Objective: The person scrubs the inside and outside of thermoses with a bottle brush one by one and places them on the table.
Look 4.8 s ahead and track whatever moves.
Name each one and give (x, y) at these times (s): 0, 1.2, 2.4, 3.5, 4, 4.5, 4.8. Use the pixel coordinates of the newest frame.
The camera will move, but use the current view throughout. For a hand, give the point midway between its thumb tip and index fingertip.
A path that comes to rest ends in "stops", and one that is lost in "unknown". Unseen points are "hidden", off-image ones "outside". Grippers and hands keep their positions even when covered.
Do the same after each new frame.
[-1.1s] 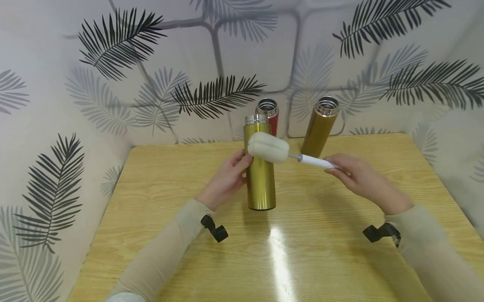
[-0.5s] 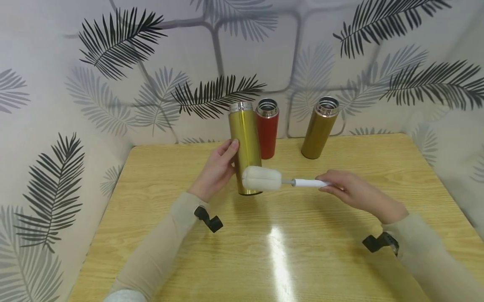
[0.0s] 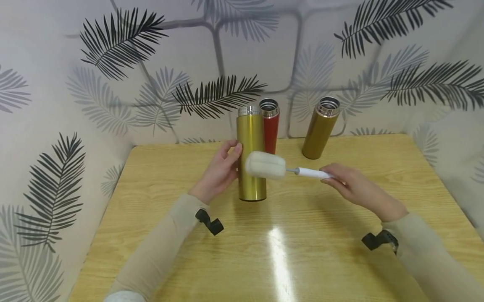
gold thermos: (251, 151) (258, 165) (247, 150) (256, 168) (255, 166) (250, 154) (246, 151)
white sponge bottle brush: (299, 171) (305, 158) (301, 177) (309, 150) (306, 154) (300, 174) (299, 184)
left hand: (242, 145) (252, 153) (242, 145) (254, 158) (253, 154) (246, 147) (242, 144)
right hand: (316, 177) (321, 167) (317, 178) (326, 161) (321, 165) (316, 179) (316, 185)

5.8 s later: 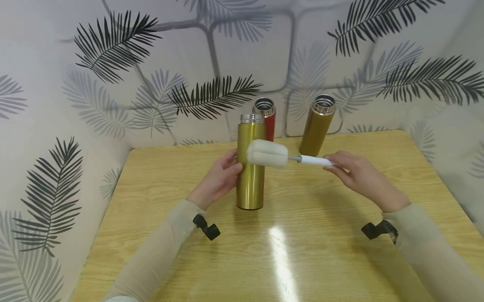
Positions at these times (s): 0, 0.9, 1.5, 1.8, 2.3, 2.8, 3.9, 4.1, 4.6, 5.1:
gold thermos: (250, 166) (250, 165) (240, 149) (242, 152) (247, 159) (249, 167) (244, 155) (242, 154) (246, 158) (249, 169)
white sponge bottle brush: (302, 159) (298, 159) (293, 185) (294, 179) (302, 164) (307, 149) (300, 177) (300, 183) (303, 177) (308, 165)
left hand: (246, 155) (246, 153) (239, 144) (239, 145) (243, 152) (249, 158) (239, 148) (238, 147) (241, 150) (249, 160)
right hand: (320, 165) (314, 170) (310, 185) (312, 180) (318, 169) (324, 161) (316, 182) (317, 185) (320, 178) (322, 168)

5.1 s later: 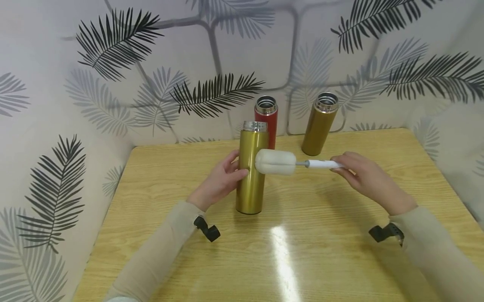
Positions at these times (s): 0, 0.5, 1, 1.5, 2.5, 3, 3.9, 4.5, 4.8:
gold thermos: (251, 168) (254, 166) (252, 160) (243, 150) (233, 143) (240, 143) (237, 140) (238, 140) (232, 140)
white sponge bottle brush: (310, 164) (312, 151) (303, 166) (299, 183) (303, 176) (293, 171) (290, 176) (288, 176) (297, 179)
left hand: (251, 158) (253, 158) (250, 152) (242, 146) (233, 141) (238, 139) (238, 140) (239, 140) (233, 140)
right hand: (324, 166) (327, 161) (318, 173) (316, 184) (325, 175) (314, 170) (310, 175) (308, 175) (317, 177)

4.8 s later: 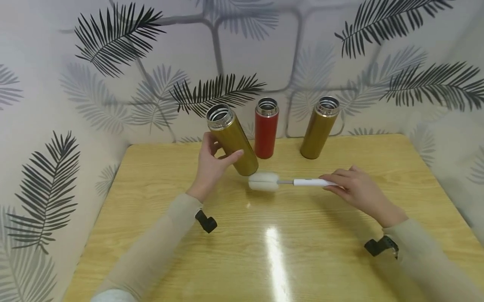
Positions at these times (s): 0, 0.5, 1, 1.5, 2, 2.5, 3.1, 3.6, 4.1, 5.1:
gold thermos: (233, 141) (213, 141) (192, 139) (161, 139) (144, 139) stops
white sponge bottle brush: (296, 182) (311, 177) (313, 174) (312, 172) (310, 174) (310, 174) (313, 181) (326, 179) (335, 179) (338, 181)
left hand: (234, 141) (217, 142) (197, 140) (169, 139) (154, 139) (152, 138) (164, 145) (205, 149) (238, 143) (266, 124)
right hand: (317, 180) (335, 180) (338, 179) (338, 178) (338, 178) (339, 178) (342, 174) (359, 168) (363, 163) (359, 159)

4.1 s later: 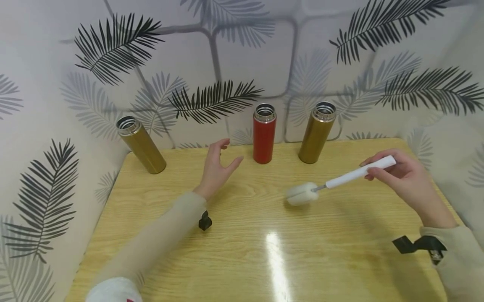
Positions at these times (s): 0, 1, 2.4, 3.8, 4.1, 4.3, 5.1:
red thermos: (264, 135) (264, 135) (268, 172) (269, 180) stops
white sponge bottle brush: (334, 183) (337, 185) (342, 182) (351, 135) (332, 136) (320, 133) (300, 132)
left hand: (237, 148) (264, 129) (269, 166) (271, 173) stops
right hand: (361, 166) (357, 163) (363, 159) (407, 121) (378, 114) (357, 107) (320, 102)

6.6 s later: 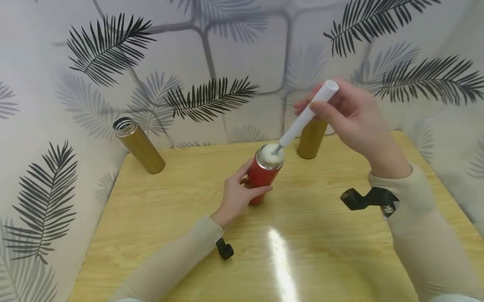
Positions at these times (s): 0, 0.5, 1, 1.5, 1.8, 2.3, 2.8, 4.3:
red thermos: (262, 174) (259, 166) (253, 164) (254, 165) (254, 165) (253, 164) (257, 167) (258, 165)
white sponge bottle brush: (292, 133) (295, 134) (292, 138) (294, 142) (292, 143) (287, 147) (283, 156) (285, 152)
left hand: (266, 171) (260, 165) (255, 164) (254, 165) (254, 165) (255, 165) stops
right hand: (305, 108) (314, 112) (315, 119) (318, 125) (317, 126) (310, 132) (301, 144) (307, 135)

